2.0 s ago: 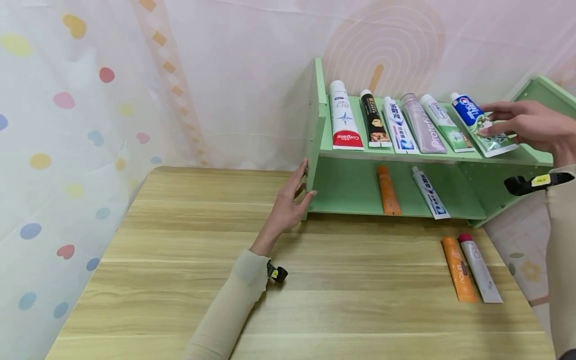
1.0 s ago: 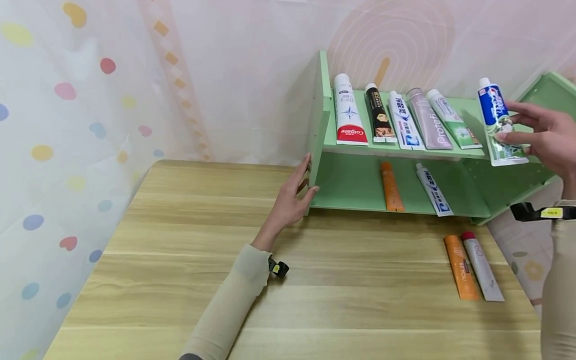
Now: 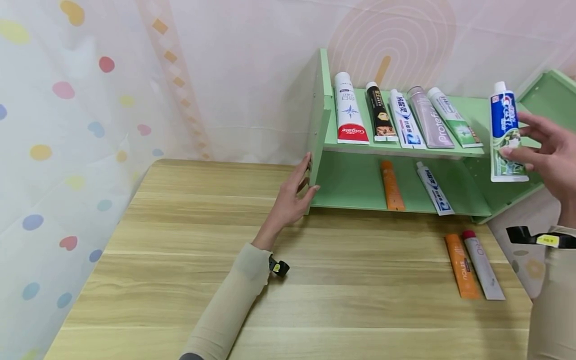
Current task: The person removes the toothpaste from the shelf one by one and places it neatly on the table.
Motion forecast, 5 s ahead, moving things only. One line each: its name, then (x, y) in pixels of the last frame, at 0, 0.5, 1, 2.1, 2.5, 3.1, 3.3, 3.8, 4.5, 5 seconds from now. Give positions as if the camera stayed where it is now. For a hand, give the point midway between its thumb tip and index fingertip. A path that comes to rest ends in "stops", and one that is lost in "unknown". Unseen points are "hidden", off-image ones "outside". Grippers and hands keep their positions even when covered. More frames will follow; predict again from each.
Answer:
blue and green Crest toothpaste tube: (507, 133) (506, 147) (507, 163) (510, 206) (500, 222) (469, 239) (465, 243) (455, 254) (443, 264) (440, 266)
right hand: (493, 130) (492, 144) (491, 160) (498, 204) (485, 219) (455, 233) (450, 238) (439, 246) (427, 256) (421, 260)

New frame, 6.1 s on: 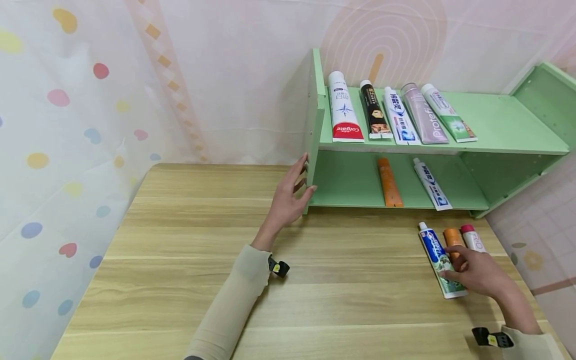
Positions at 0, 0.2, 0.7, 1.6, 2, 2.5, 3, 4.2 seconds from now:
right hand: (427, 262) (427, 264) (428, 256) (446, 201) (465, 180) (484, 149) (478, 117) (441, 98)

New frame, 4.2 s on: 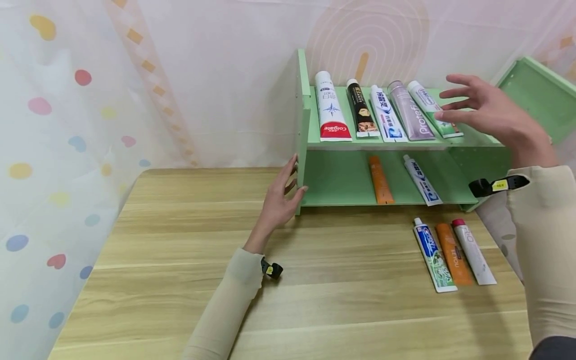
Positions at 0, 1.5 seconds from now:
right hand: (426, 95) (418, 108)

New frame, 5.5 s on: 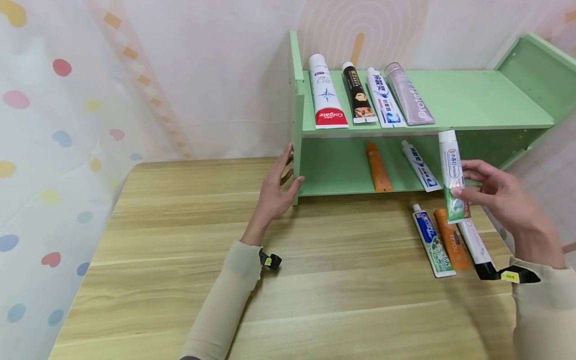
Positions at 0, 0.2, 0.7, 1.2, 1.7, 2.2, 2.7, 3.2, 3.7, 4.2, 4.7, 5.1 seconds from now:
white and green toothpaste tube: (454, 177) (449, 186) (437, 201) (428, 215) (419, 227) (414, 237) (411, 242) stops
right hand: (436, 180) (433, 189) (421, 202) (410, 213) (403, 222) (396, 232) (393, 238) (391, 242) (397, 242) (398, 223) (404, 201) (415, 190)

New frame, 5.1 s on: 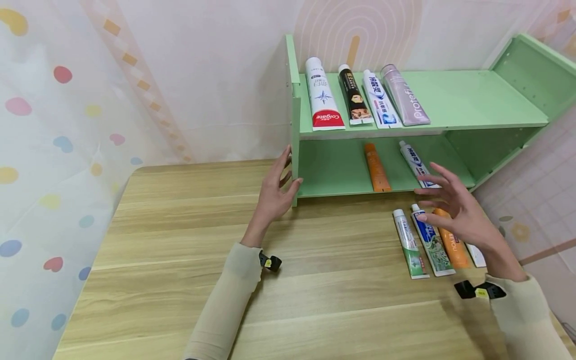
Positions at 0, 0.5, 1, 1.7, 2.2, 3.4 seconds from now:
right hand: (412, 190) (423, 171) (431, 146) (440, 104) (426, 86) (390, 84)

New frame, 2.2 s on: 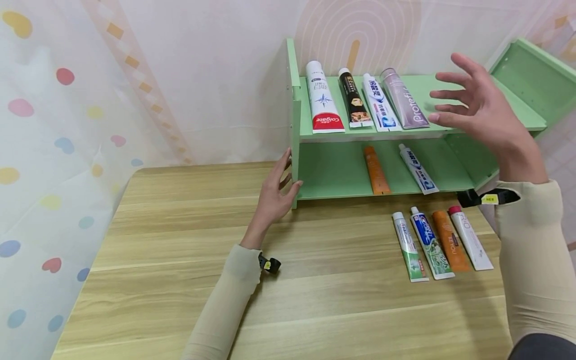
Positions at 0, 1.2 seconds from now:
right hand: (425, 89) (390, 87)

